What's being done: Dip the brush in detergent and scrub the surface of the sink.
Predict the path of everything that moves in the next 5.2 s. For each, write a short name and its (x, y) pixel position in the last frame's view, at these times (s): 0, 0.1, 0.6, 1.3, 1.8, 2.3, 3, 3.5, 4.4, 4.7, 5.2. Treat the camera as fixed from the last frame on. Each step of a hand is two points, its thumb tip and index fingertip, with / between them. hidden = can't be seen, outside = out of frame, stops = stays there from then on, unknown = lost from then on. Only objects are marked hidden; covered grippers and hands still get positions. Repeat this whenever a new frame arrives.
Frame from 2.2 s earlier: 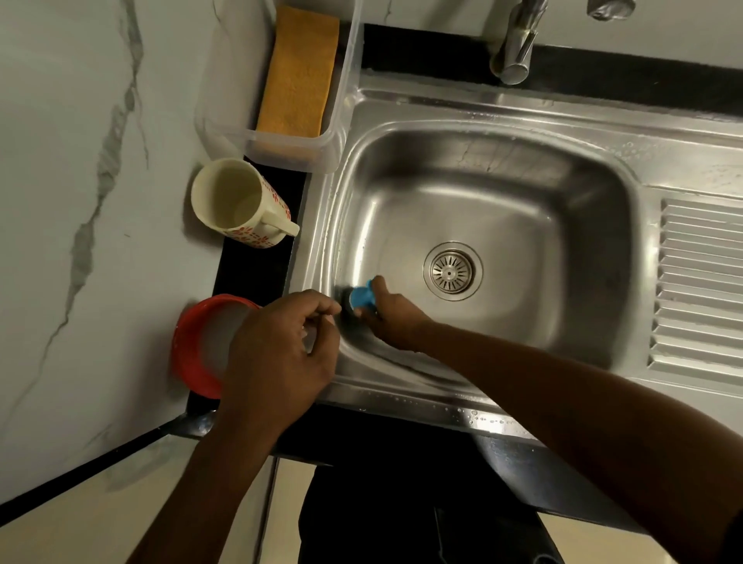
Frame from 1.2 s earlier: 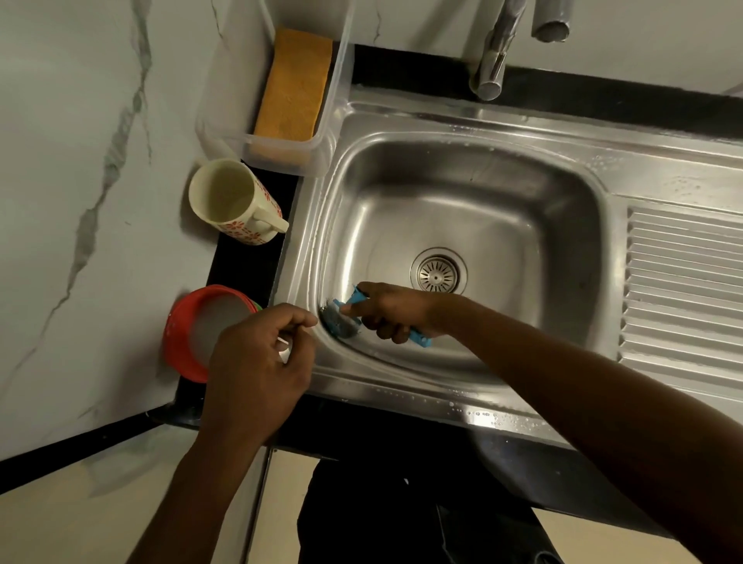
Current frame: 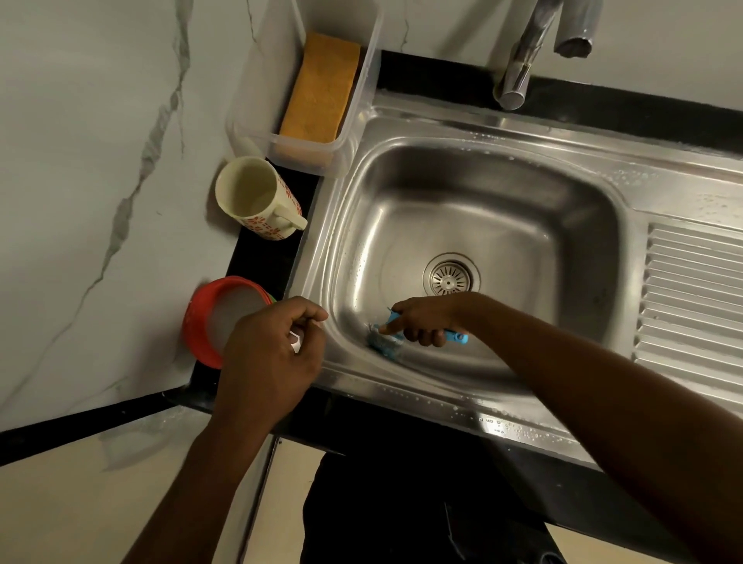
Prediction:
blue scrub brush: (390, 328) (389, 329) (397, 307) (215, 329) (212, 327) (401, 310) (466, 358) (471, 358) (441, 354) (408, 339) (453, 354)
left hand: (314, 322)/(326, 313) (309, 326)/(321, 319) (270, 338)/(276, 331) (201, 375)/(204, 384) (199, 381)/(206, 389) (294, 363)/(301, 358) (339, 340)/(344, 339) (343, 336)/(346, 335) (331, 335)/(337, 333) (337, 343)/(341, 345) (342, 348)/(346, 351)
right hand: (384, 333)/(400, 337) (383, 334)/(398, 339) (401, 299)/(398, 308) (208, 332)/(204, 306) (208, 325)/(211, 311) (400, 298)/(400, 307) (460, 346)/(474, 352) (462, 352)/(473, 351) (435, 339)/(441, 343) (406, 324)/(413, 333) (445, 350)/(462, 350)

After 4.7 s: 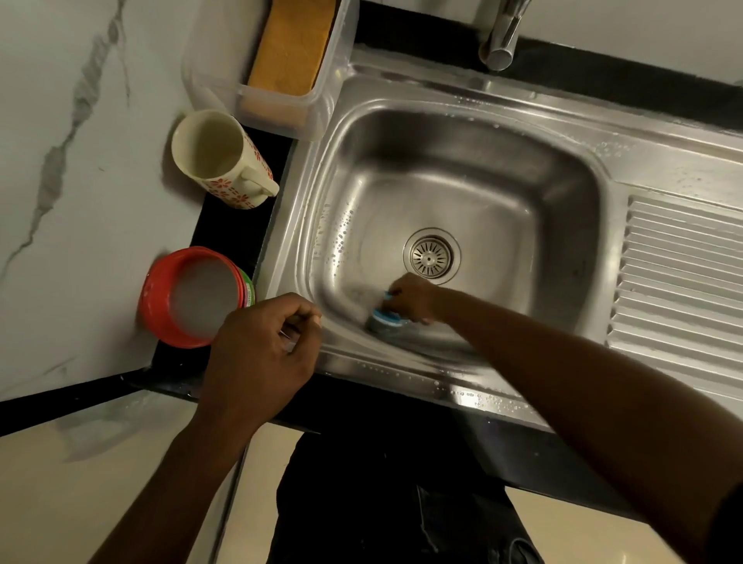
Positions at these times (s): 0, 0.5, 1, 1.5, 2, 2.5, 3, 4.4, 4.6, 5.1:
blue scrub brush: (388, 315) (434, 329) (525, 343) (469, 337) (412, 327) (536, 275) (506, 335) (535, 323) (584, 200) (568, 222)
left hand: (313, 316)/(318, 319) (319, 322)/(323, 325) (345, 315)/(352, 318) (364, 310)/(369, 312) (362, 312)/(367, 315) (365, 319)/(371, 322) (368, 332)/(373, 335) (372, 336)/(377, 338) (369, 343)/(376, 346) (364, 345)/(368, 352)
right hand: (386, 300)/(393, 309) (425, 325)/(442, 325) (513, 335)/(534, 333) (460, 323)/(478, 330) (410, 314)/(422, 312) (504, 301)/(492, 292) (502, 327)/(498, 313) (532, 323)/(538, 319) (539, 231)/(536, 229) (525, 251)/(520, 247)

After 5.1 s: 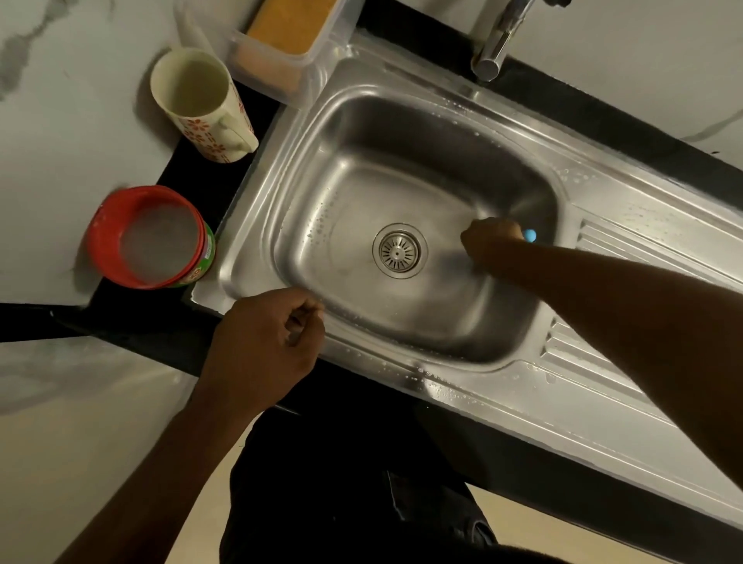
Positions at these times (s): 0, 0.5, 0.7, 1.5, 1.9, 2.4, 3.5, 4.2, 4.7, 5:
blue scrub brush: (528, 236) (456, 336) (450, 327) (173, 204) (121, 235) (229, 192) (482, 145) (493, 163) (496, 182) (374, 136)
left hand: (318, 312)/(322, 319) (330, 310)/(334, 313) (318, 303)/(323, 307) (169, 289)/(167, 285) (120, 289)/(127, 295) (184, 273)/(186, 274) (326, 209)/(326, 219) (312, 215)/(312, 222) (310, 212)/(310, 219) (312, 207)/(313, 212)
right hand: (486, 258)/(483, 254) (453, 327)/(450, 320) (443, 322)/(457, 331) (169, 191)/(194, 191) (111, 255)/(126, 216) (235, 178)/(242, 188) (495, 149)/(480, 146) (501, 164)/(511, 144) (505, 182)/(508, 179) (392, 139)/(395, 138)

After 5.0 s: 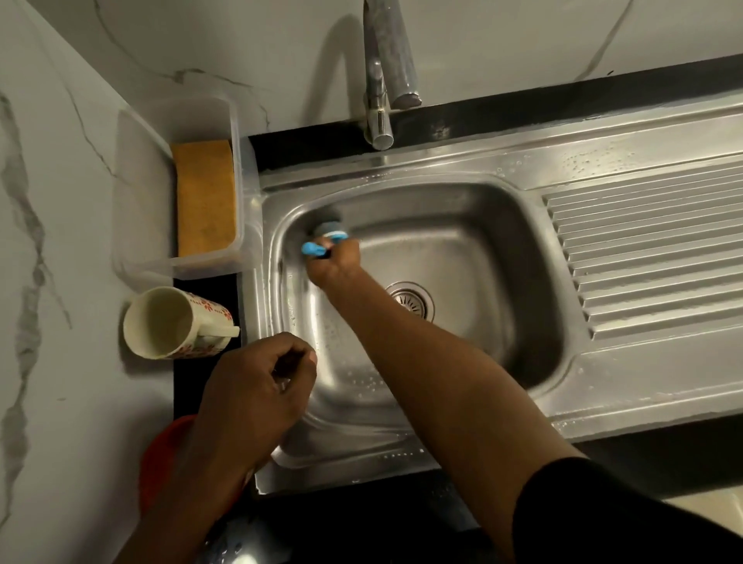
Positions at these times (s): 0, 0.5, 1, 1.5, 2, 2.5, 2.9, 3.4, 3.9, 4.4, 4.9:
blue scrub brush: (324, 242) (364, 237) (444, 229) (314, 255) (307, 250) (315, 291) (400, 232) (437, 226) (486, 187) (508, 323) (520, 318)
left hand: (313, 356)/(317, 363) (306, 355)/(311, 359) (315, 352)/(320, 358) (314, 352)/(317, 355) (297, 352)/(299, 356) (299, 352)/(302, 355) (308, 349)/(312, 354) (329, 339)/(336, 344) (376, 351)/(385, 357) (407, 364)/(416, 366) (405, 371)/(412, 375)
right hand: (339, 233)/(341, 234) (373, 234)/(378, 232) (456, 225)/(454, 229) (317, 261)/(307, 255) (317, 260)/(306, 253) (329, 286)/(320, 296) (400, 232)/(400, 229) (438, 228)/(440, 228) (460, 234)/(460, 226) (499, 334)/(498, 318) (513, 320)/(514, 307)

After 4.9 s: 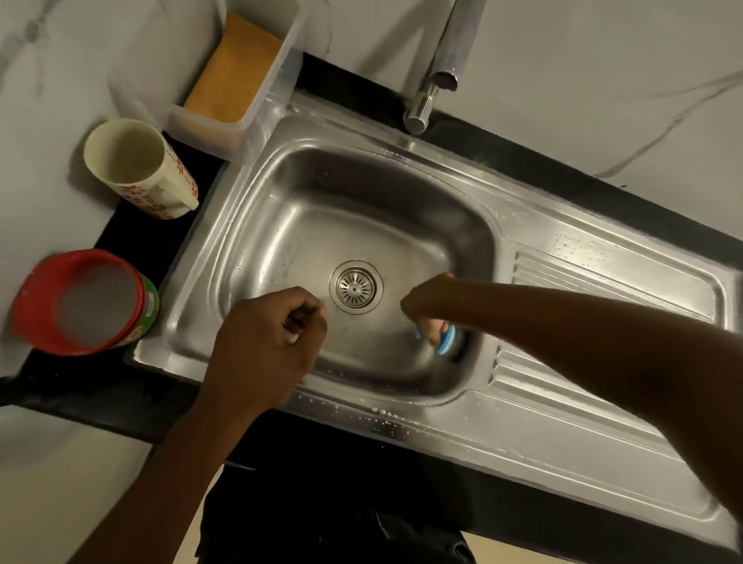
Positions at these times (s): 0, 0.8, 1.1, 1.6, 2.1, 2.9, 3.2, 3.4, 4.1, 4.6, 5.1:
blue scrub brush: (445, 338) (476, 303) (499, 247) (505, 215) (437, 360) (97, 279) (70, 301) (80, 298) (316, 292) (313, 267) (316, 294)
left hand: (323, 313)/(327, 319) (345, 323)/(349, 330) (338, 333)/(347, 341) (333, 338)/(342, 344) (300, 341)/(306, 349) (70, 359)/(71, 355) (19, 373)/(25, 376) (25, 371)/(29, 375) (197, 355)/(200, 366) (243, 341)/(243, 351) (261, 320)/(261, 331)
right hand: (439, 338)/(445, 326) (470, 313)/(480, 297) (455, 265)/(450, 258) (461, 245)/(456, 227) (426, 358)/(439, 336) (92, 289)/(110, 258) (74, 309)/(86, 279) (80, 306)/(90, 276) (307, 304)/(316, 282) (305, 276)/(314, 252) (316, 306)/(316, 279)

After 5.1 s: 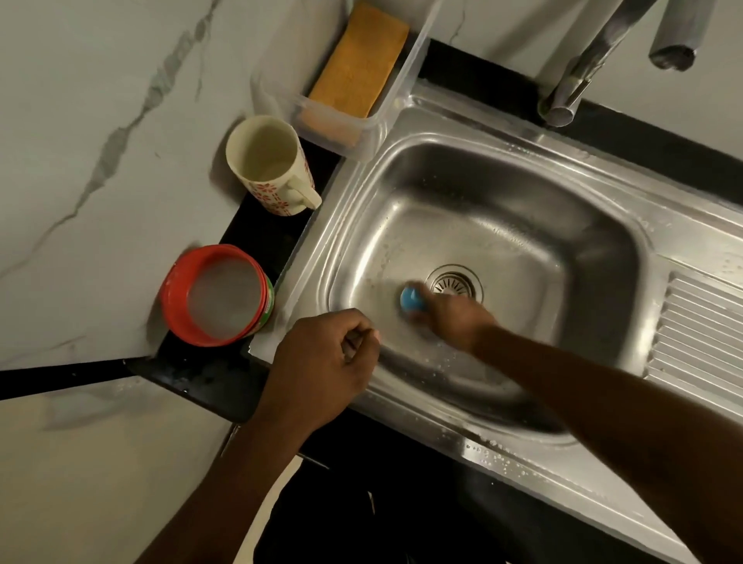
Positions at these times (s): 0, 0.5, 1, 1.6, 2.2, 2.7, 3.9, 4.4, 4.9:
blue scrub brush: (412, 299) (383, 319) (371, 307) (373, 286) (452, 233) (430, 221) (512, 292) (507, 258) (542, 271)
left hand: (377, 331)/(376, 342) (373, 322)/(374, 331) (375, 320)/(377, 328) (370, 309)/(372, 317) (386, 313)/(391, 320) (377, 303)/(382, 309) (410, 311)/(411, 320) (398, 311)/(399, 319) (405, 321)/(405, 329)
right hand: (412, 312)/(413, 283) (389, 334)/(384, 298) (374, 327)/(376, 296) (374, 300)/(382, 271) (440, 241)/(467, 222) (419, 230)/(447, 217) (503, 301)/(526, 290) (496, 265)/(527, 248) (530, 277)/(556, 283)

